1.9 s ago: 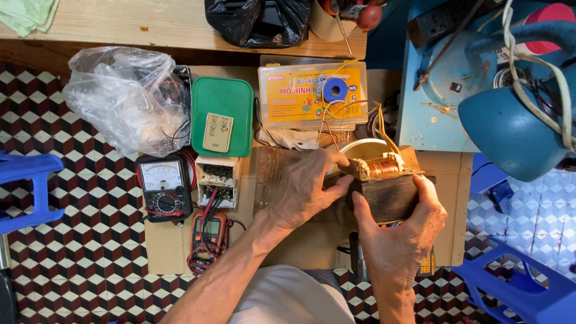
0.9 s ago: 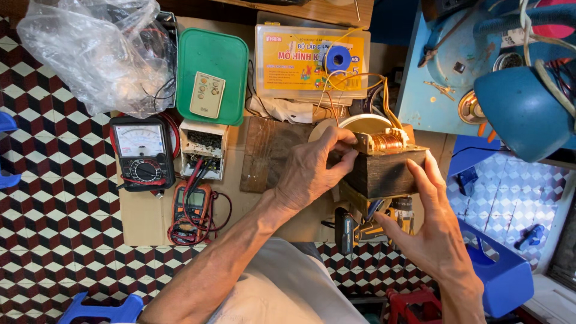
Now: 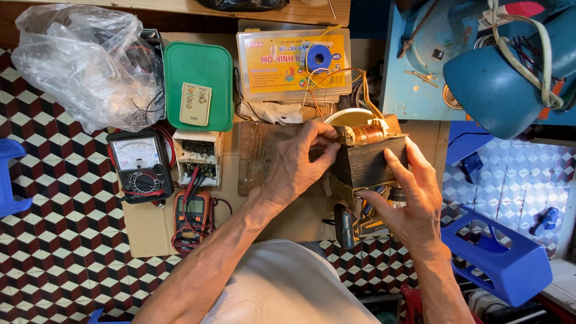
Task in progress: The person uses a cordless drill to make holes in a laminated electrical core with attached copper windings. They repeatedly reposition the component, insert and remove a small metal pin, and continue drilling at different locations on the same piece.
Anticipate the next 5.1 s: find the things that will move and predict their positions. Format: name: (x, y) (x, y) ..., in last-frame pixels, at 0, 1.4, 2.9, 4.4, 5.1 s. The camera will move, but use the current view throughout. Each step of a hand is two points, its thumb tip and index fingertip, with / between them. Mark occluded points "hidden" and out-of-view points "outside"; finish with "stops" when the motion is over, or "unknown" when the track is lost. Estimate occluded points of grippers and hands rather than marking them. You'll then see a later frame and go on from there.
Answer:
laminated transformer core with copper windings: (371, 157) (373, 142) (352, 130) stops
left hand: (336, 150)/(330, 133) (326, 145)/(327, 120) (337, 173)/(316, 143) (417, 171)/(410, 159) (394, 188)/(387, 175)
right hand: (360, 194)/(387, 150) (405, 193)/(401, 182) (461, 71)/(473, 52) (430, 138)/(424, 134) (424, 133)/(417, 129)

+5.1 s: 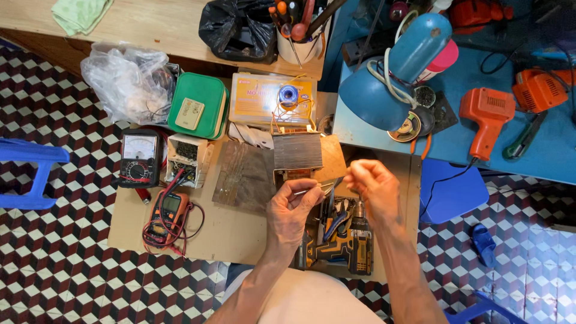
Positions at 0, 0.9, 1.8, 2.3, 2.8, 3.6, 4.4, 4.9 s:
long thin brass bolt: (311, 189) (333, 192) (329, 217) (325, 207) (321, 184) stops
left hand: (316, 192)/(314, 184) (331, 208)/(331, 193) (325, 235)/(325, 201) (326, 228)/(320, 196) (324, 144)/(326, 122) (321, 143)/(325, 126) (321, 143)/(324, 125) (318, 179)/(323, 121)
right hand: (357, 167)/(353, 165) (342, 203)/(336, 200) (336, 223)/(320, 214) (338, 212)/(325, 210) (323, 196)/(322, 195) (322, 193)/(320, 193) stops

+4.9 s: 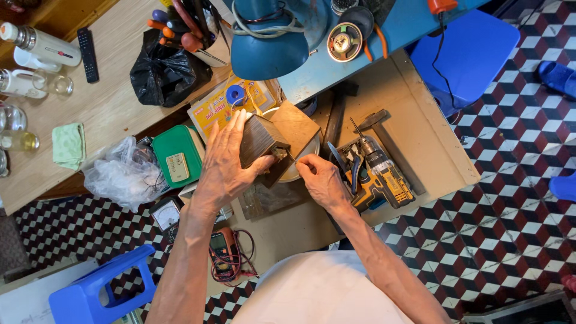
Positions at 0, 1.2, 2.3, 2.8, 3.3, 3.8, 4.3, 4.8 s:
laminated transformer core with copper windings: (261, 142) (266, 146) (277, 153) (278, 149) (278, 162) stops
long thin brass bolt: (292, 157) (286, 115) (308, 122) (332, 105) (324, 128) (318, 148) hidden hidden
left hand: (271, 162)/(240, 111) (244, 197)/(208, 141) (242, 183)/(204, 123) (269, 175)/(237, 124) (269, 182)/(244, 138) stops
right hand: (299, 166)/(300, 167) (268, 137)/(267, 136) (298, 132)/(285, 129) (320, 115)/(314, 116) (312, 148)/(308, 152) (310, 159)/(307, 162) (294, 80)/(295, 74) (276, 183)/(280, 181)

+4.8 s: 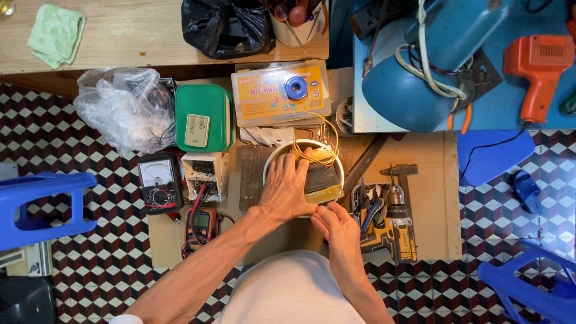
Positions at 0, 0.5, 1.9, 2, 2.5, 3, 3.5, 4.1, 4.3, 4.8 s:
laminated transformer core with copper windings: (319, 178) (318, 179) (225, 236) (230, 230) (228, 218) (225, 219) (213, 230) (207, 236) (218, 248) (241, 246)
left hand: (317, 205)/(307, 148) (319, 208)/(302, 151) (237, 265)/(199, 217) (239, 256)/(204, 209) (238, 240)/(203, 201) (238, 241)/(202, 199) (225, 254)/(190, 217) (224, 265)/(187, 219) (226, 281)/(193, 229) (246, 278)/(227, 224)
right hand: (326, 208)/(324, 203) (337, 204)/(331, 202) (248, 255)/(248, 247) (251, 248)/(250, 240) (246, 238)/(246, 224) (242, 240)/(244, 223) (223, 259)/(227, 234) (229, 265)/(229, 246) (247, 260)/(244, 262) (269, 233)/(268, 258)

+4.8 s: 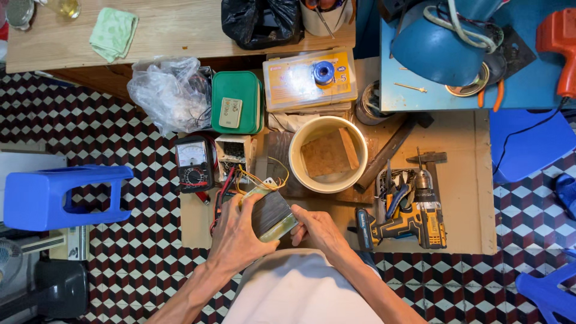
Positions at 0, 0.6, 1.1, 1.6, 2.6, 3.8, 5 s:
laminated transformer core with copper windings: (269, 214) (259, 223) (258, 227) (258, 235) (280, 231) (328, 152) (314, 147)
thin rectangular wooden board: (326, 156) (322, 159) (329, 166) (309, 148) stops
long thin brass bolt: (410, 87) (410, 87) (410, 87) (410, 87) (410, 87) (410, 87) (406, 106)
left hand: (274, 243)/(258, 191) (261, 251)/(252, 204) (257, 257)/(254, 214) (256, 270)/(254, 221) (274, 271)/(276, 213) (332, 186)/(317, 143) (266, 153)/(252, 130)
right hand: (295, 205)/(293, 230) (325, 158)/(343, 151) (363, 158)/(360, 151) (330, 202)/(329, 218) (296, 206)/(273, 206) (390, 126)/(377, 124) (408, 122)/(410, 125)

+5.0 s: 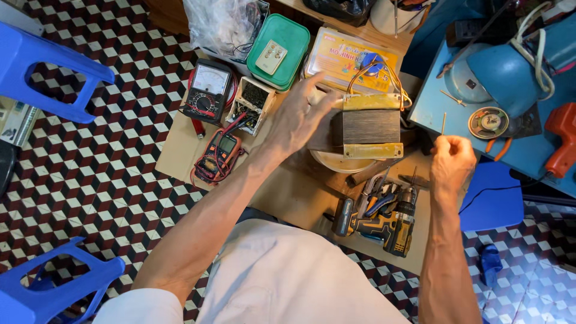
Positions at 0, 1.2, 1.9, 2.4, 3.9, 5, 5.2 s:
long thin brass bolt: (444, 124) (356, 147) (352, 148) (358, 152) (375, 142) (370, 140) (367, 139)
left hand: (333, 99)/(319, 75) (323, 162)/(324, 155) (343, 160)/(344, 133) (347, 168)/(346, 132) (360, 153)/(360, 124) stops
right hand: (442, 137)/(442, 141) (358, 155)/(357, 154) (354, 161)/(356, 154) (359, 162)/(361, 154) (380, 151)/(379, 147) (372, 149)/(373, 145) (370, 150)/(376, 144)

